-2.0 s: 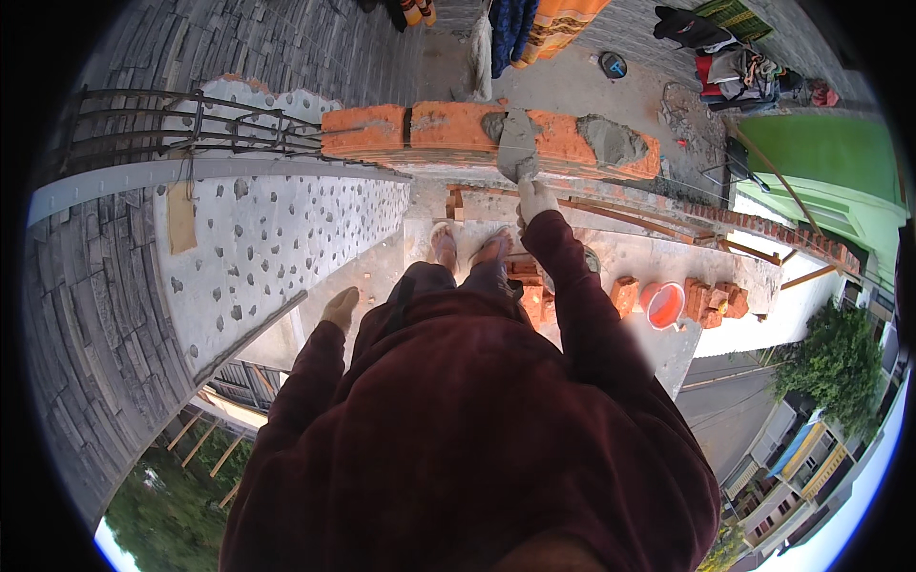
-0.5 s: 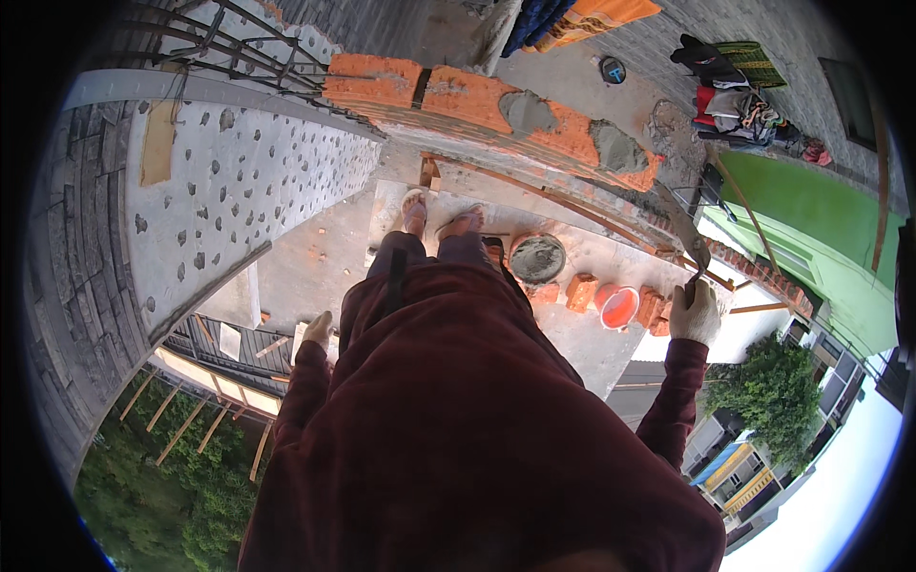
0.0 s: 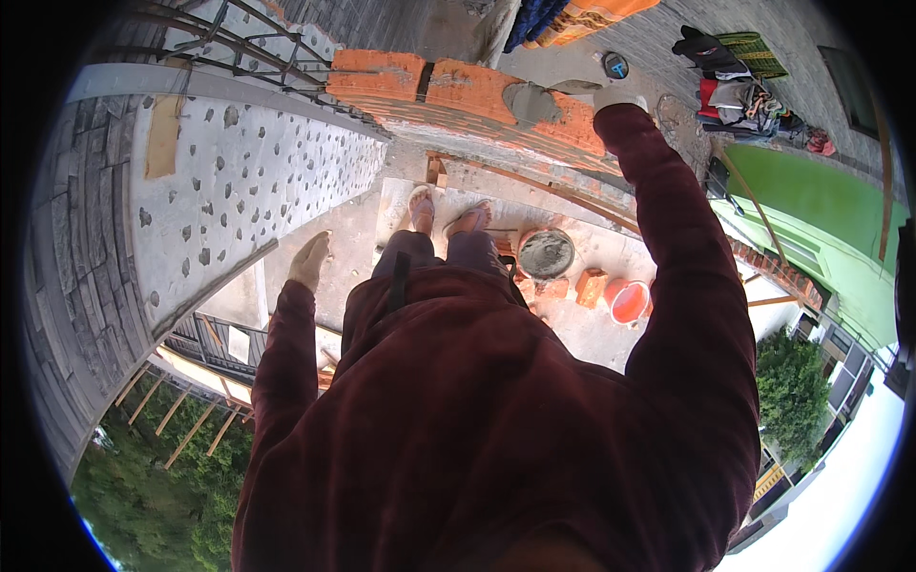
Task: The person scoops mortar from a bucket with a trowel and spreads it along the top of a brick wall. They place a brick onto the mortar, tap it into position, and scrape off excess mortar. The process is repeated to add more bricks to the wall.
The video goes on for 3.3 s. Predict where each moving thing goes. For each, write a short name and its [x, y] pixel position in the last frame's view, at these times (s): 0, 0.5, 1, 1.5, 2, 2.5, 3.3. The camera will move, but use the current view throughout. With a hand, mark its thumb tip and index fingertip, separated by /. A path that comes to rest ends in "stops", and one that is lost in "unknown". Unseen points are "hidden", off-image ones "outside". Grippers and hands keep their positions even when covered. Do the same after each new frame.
metal bricklaying trowel: [578, 89] [585, 159] [580, 176] [584, 256] [529, 268] [529, 242] [570, 252]
left hand: [321, 245]/[323, 241] [310, 297]/[308, 290] [296, 285]/[300, 282] [340, 231]/[332, 225] [374, 286]/[378, 247] [367, 281]/[371, 242] [309, 168]/[287, 123]
right hand: [604, 107]/[605, 103] [591, 184]/[594, 173] [586, 196]/[587, 187] [579, 288]/[584, 284] [521, 279]/[522, 281] [518, 240]/[512, 243] [562, 302]/[567, 296]

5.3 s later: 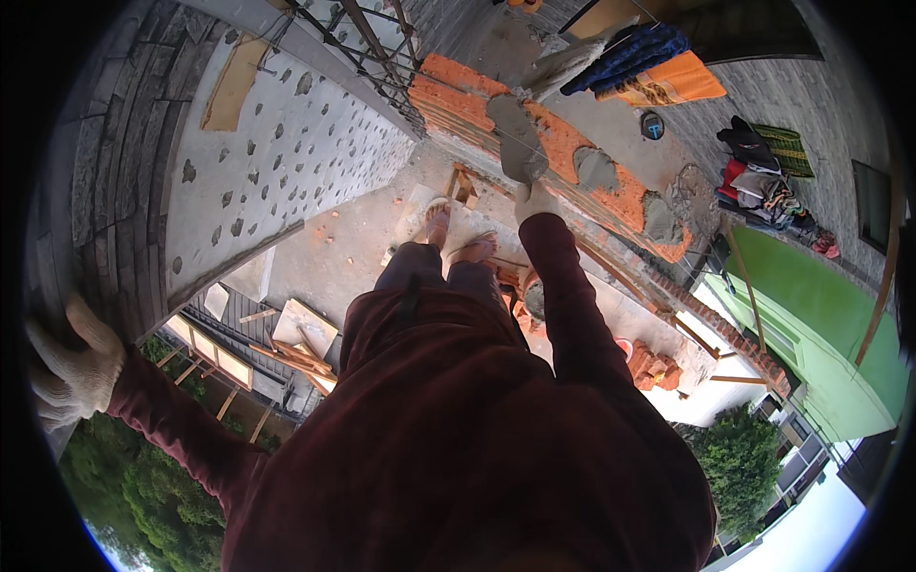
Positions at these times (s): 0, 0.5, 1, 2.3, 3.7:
metal bricklaying trowel: [522, 157] [494, 142] [512, 145] [534, 297] [597, 145]
right hand: [518, 179]/[526, 188] [508, 170]/[487, 178] [519, 176]/[506, 188] [519, 294]/[519, 292] [592, 207]/[602, 199]

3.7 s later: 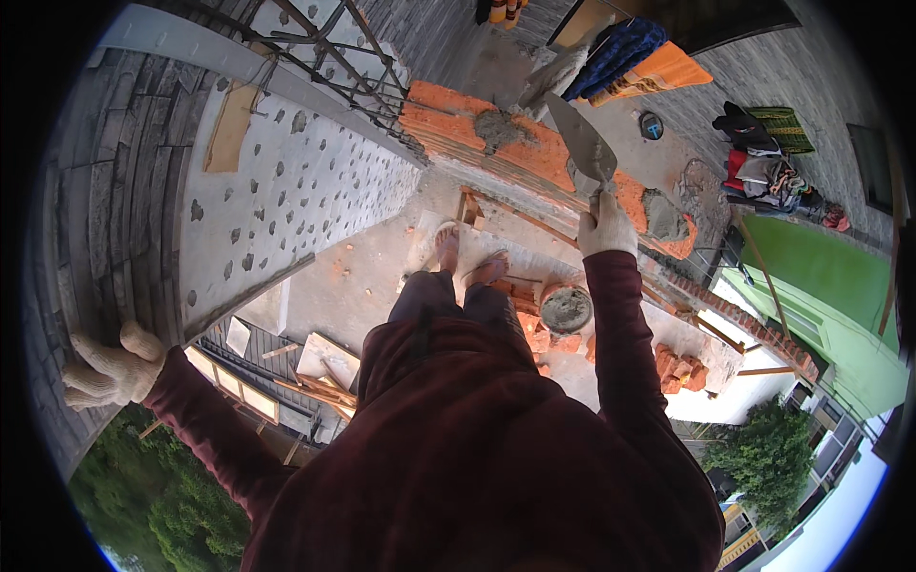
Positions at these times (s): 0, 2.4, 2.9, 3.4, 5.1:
metal bricklaying trowel: [587, 150] [574, 215] [531, 103] [601, 183] [539, 308]
right hand: [590, 213]/[599, 203] [587, 261]/[594, 241] [564, 123]/[564, 116] [609, 227]/[613, 216] [532, 310]/[529, 313]

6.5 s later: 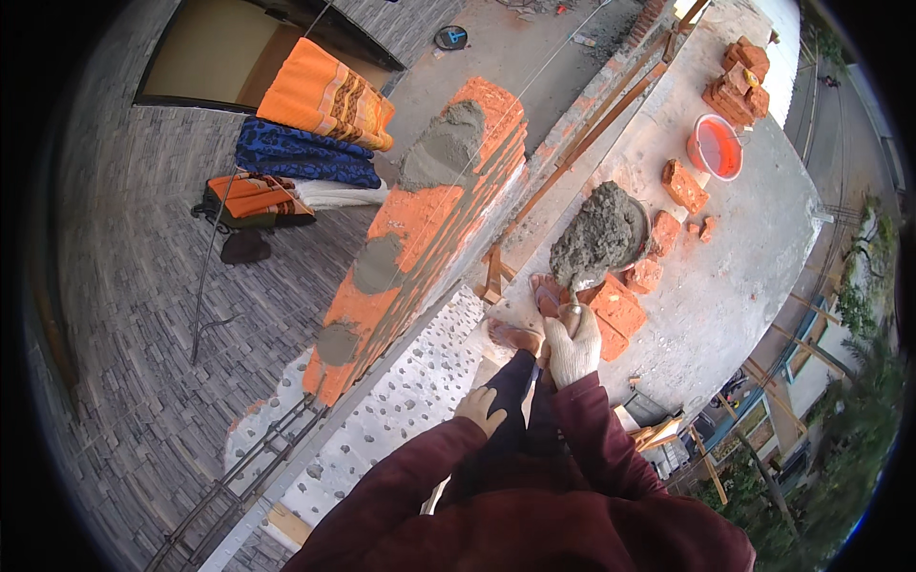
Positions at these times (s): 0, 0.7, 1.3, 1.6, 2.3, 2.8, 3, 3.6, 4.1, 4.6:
metal bricklaying trowel: [587, 250] [455, 164] [504, 155] [531, 137] [599, 198] [641, 236] [636, 257] [612, 246] [636, 259] [494, 147]
left hand: [503, 412]/[492, 389] [487, 436]/[475, 423] [505, 418]/[499, 407] [507, 419]/[501, 408] [516, 420]/[503, 402] [508, 419]/[499, 395] [507, 421]/[499, 397] [504, 422]/[498, 399] [509, 419]/[500, 395] [513, 402]/[494, 382]
right hand: [552, 315]/[560, 307] [479, 246]/[461, 238] [553, 201]/[572, 201] [563, 175]/[579, 175] [645, 254]/[647, 253] [648, 263]/[651, 260] [624, 275]/[626, 274] [607, 272]/[612, 272] [650, 306]/[651, 300] [609, 147]/[592, 137]

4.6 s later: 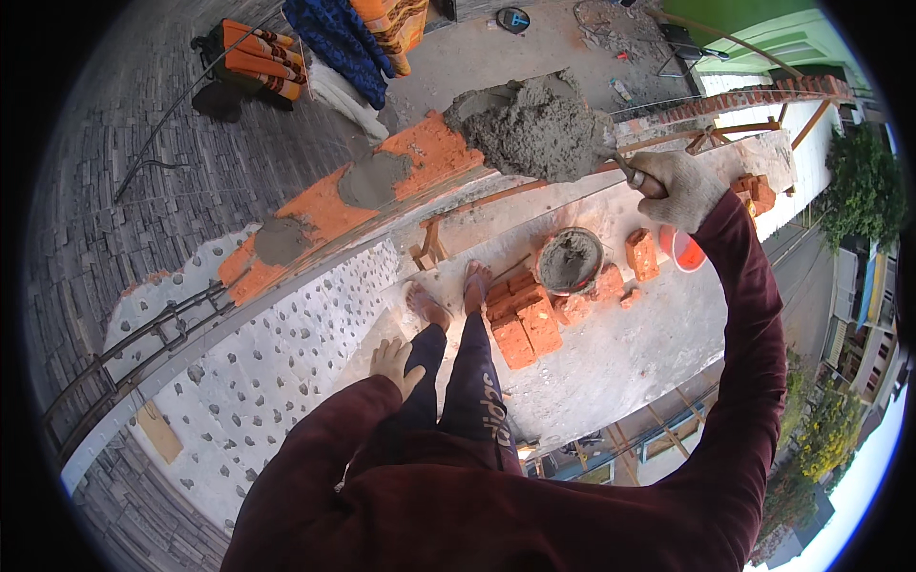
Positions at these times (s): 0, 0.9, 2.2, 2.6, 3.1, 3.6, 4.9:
metal bricklaying trowel: [558, 140] [526, 178] [547, 221] [582, 57] [395, 136] [607, 279] [573, 271]
left hand: [420, 371]/[407, 345] [397, 380]/[394, 386] [392, 369]/[389, 377] [428, 371]/[424, 379] [423, 377]/[420, 384] [417, 397]/[410, 369] [403, 382]/[402, 359]
right hand: [650, 201]/[642, 185] [565, 236]/[577, 232] [571, 269]/[572, 277] [639, 102]/[636, 94] [478, 186]/[484, 170] [615, 312]/[617, 308] [556, 296]/[558, 295]

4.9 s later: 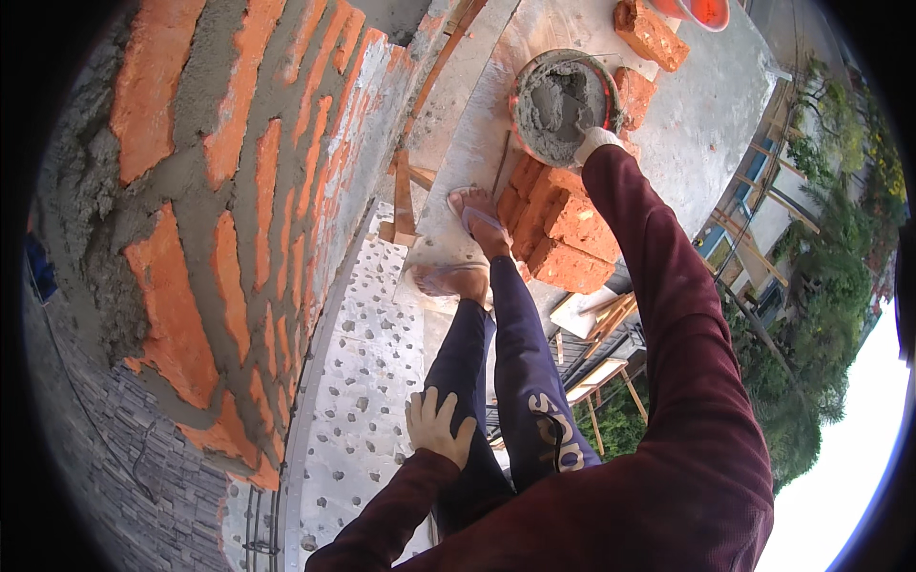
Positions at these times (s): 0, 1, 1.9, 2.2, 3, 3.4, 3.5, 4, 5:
metal bricklaying trowel: [580, 112] [562, 140] [118, 319] hidden [151, 378] [219, 417] [234, 384] [264, 171] outside
left hand: [471, 423]/[453, 398] [464, 420]/[437, 390] [456, 427]/[436, 411] [457, 427]/[453, 413] [474, 437]/[480, 435] [472, 437]/[475, 433] [470, 436]/[471, 424] [486, 418]/[467, 395] [481, 412]/[462, 387]
right hand: [582, 159]/[584, 153] [530, 184]/[536, 183] unknown

